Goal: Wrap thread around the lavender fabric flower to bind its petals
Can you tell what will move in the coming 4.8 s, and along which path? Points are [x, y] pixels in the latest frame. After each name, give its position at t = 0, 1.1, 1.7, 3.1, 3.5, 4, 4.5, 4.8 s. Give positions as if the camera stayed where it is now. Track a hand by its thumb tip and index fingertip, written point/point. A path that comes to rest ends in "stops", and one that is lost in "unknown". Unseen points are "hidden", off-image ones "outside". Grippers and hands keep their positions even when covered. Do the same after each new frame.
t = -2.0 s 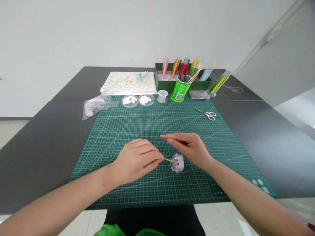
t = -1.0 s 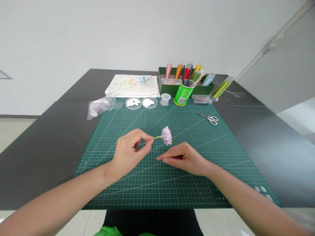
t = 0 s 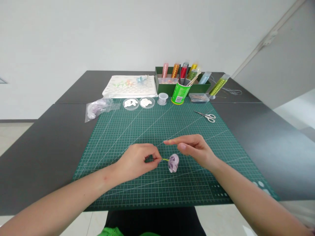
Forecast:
lavender fabric flower with green stem: [173, 163] [169, 144] [165, 141] [159, 133] [166, 143] [167, 144] [165, 140] [165, 137]
left hand: [157, 158]/[158, 164] [153, 146]/[153, 153] [153, 143]/[156, 143] [149, 136]/[150, 141] [155, 144]/[156, 149] [155, 144]/[157, 150] [155, 142]/[154, 149] [157, 141]/[155, 148]

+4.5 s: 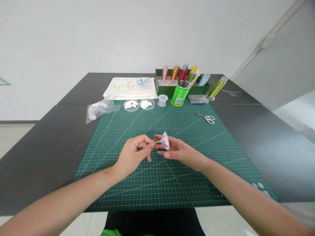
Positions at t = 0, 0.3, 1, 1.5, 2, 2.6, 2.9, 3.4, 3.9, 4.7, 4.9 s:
lavender fabric flower with green stem: [165, 141] [165, 139] [169, 138] [169, 137] [173, 146] [176, 157] [179, 169] [180, 178] [180, 175] [163, 135] [163, 135]
thin green thread: hidden hidden hidden hidden hidden hidden [163, 160] [165, 166] [164, 165] [156, 149] [156, 151]
left hand: [155, 144]/[154, 150] [156, 142]/[154, 149] [164, 149]/[161, 150] [164, 150]/[161, 153] [161, 151]/[160, 157] [163, 158]/[158, 164] [165, 166]/[161, 171] [165, 173]/[162, 178] [167, 172]/[161, 175] [150, 140]/[147, 148] [149, 140]/[147, 147]
right hand: [161, 156]/[153, 135] [157, 151]/[152, 148] [161, 143]/[160, 145] [162, 143]/[161, 146] [161, 149]/[164, 150] [160, 151]/[164, 153] [162, 157]/[165, 158] [165, 168]/[166, 167] [162, 161]/[167, 161] [158, 160]/[160, 162] [159, 165]/[160, 167]

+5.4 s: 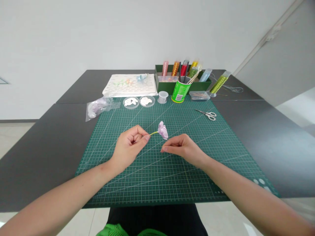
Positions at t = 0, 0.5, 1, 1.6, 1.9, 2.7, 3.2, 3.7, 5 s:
lavender fabric flower with green stem: [162, 130] [171, 153] [165, 139] [165, 140] [168, 153] [178, 155] [160, 127] [161, 131] [170, 141]
thin green thread: [156, 144] [166, 147] [159, 152] [162, 152] [162, 150] [163, 148] [155, 142] [159, 143] hidden
left hand: [149, 136]/[146, 143] [155, 154]/[154, 159] [151, 142]/[148, 148] [151, 142]/[148, 149] [153, 152]/[152, 157] [157, 155]/[155, 160] [145, 133]/[145, 139] [147, 136]/[146, 141] [151, 144]/[151, 149]
right hand: [160, 150]/[161, 154] [172, 141]/[173, 144] [165, 164]/[166, 166] [168, 162]/[171, 165] [172, 148]/[174, 151] [164, 141]/[165, 145] [163, 153]/[156, 153] [169, 153]/[165, 155] unknown

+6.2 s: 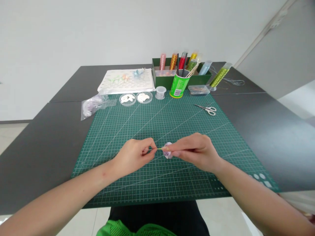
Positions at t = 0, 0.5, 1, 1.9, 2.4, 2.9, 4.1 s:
lavender fabric flower with green stem: [168, 150] [180, 169] [166, 137] [172, 153] [177, 154] [172, 144] [165, 133]
left hand: [153, 150]/[152, 154] [161, 161]/[160, 168] [147, 140]/[146, 147] [154, 150]/[155, 155] [159, 154]/[161, 156] [153, 147]/[156, 149] [153, 138]/[148, 144]
right hand: [169, 155]/[160, 151] [166, 133]/[161, 131] unknown

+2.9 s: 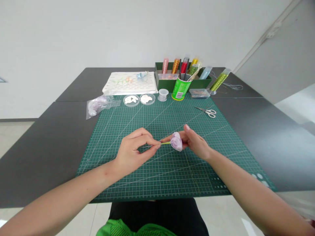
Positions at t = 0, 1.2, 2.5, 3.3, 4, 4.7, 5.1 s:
lavender fabric flower with green stem: [176, 142] [169, 131] [180, 151] [163, 125] [178, 155] [173, 138] [163, 126]
thin green thread: hidden hidden [167, 144] [157, 137] [166, 145] [159, 143] [155, 142]
left hand: [158, 144]/[160, 146] [158, 136]/[153, 141] [165, 152]/[158, 155] [151, 131]/[148, 137] [159, 154]/[161, 158] [154, 142]/[156, 145] [148, 130]/[150, 134]
right hand: [182, 123]/[167, 150] [173, 128]/[173, 125] [169, 136]/[168, 138] [164, 146]/[162, 147] [170, 141]/[164, 138] [162, 144]/[158, 145] [163, 160]/[155, 158]

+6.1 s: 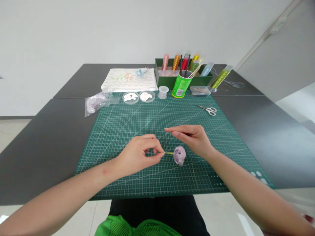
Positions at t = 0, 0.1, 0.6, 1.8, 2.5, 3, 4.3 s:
lavender fabric flower with green stem: [179, 155] [180, 156] [174, 137] [168, 132] [167, 128] [172, 128] [168, 131]
thin green thread: [166, 142] [166, 143] hidden hidden hidden hidden [158, 143]
left hand: [161, 153]/[161, 158] [162, 154]/[162, 158] [158, 140]/[156, 146] [156, 134]/[152, 138] [156, 132]/[153, 138] [164, 140]/[162, 143] [155, 137]/[153, 141]
right hand: [170, 133]/[164, 131] [169, 133]/[162, 131] [162, 144]/[156, 143] [167, 126]/[172, 131] [161, 145]/[152, 126] [163, 135]/[161, 140] [162, 156]/[156, 155]

